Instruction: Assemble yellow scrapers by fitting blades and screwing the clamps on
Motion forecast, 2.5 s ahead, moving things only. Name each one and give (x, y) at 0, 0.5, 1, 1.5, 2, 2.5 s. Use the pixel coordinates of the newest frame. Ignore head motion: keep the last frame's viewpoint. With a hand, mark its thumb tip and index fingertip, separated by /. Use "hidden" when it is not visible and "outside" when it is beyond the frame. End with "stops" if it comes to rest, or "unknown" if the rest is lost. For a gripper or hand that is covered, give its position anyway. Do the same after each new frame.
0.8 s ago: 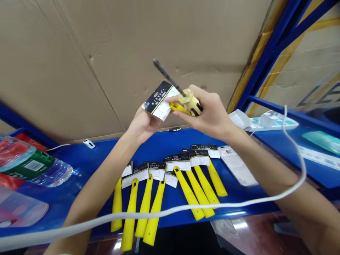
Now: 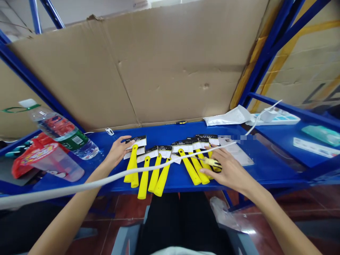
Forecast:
yellow and black screwdriver: (211, 164) (206, 175) (172, 148) (180, 131) (176, 138) (179, 135)
yellow scraper with carded blade: (132, 159) (138, 162) (146, 141) (142, 138) stops
yellow scraper with carded blade: (144, 175) (144, 175) (150, 153) (145, 147) (146, 143) hidden
yellow scraper with carded blade: (155, 171) (155, 171) (155, 154) (150, 149) (152, 144) hidden
yellow scraper with carded blade: (163, 176) (163, 176) (163, 176) (163, 176) (155, 157) (159, 143)
yellow scraper with carded blade: (189, 166) (189, 166) (162, 147) (161, 141) (164, 138) (164, 138)
yellow scraper with carded blade: (197, 166) (197, 166) (167, 145) (165, 140) (167, 141) (168, 137)
yellow scraper with carded blade: (203, 160) (199, 160) (171, 141) (170, 138) hidden hidden
yellow scraper with carded blade: (211, 153) (207, 153) (189, 143) (175, 134) hidden hidden
left hand: (137, 140)/(133, 137) (143, 175)/(143, 155) (156, 152)/(157, 139) (147, 148)/(151, 136) (162, 177)/(168, 155) (166, 159)/(170, 135)
right hand: (200, 168)/(207, 162) (196, 183)/(204, 175) (167, 155)/(168, 144) (174, 133)/(177, 135) (172, 140)/(172, 137) (175, 136)/(175, 136)

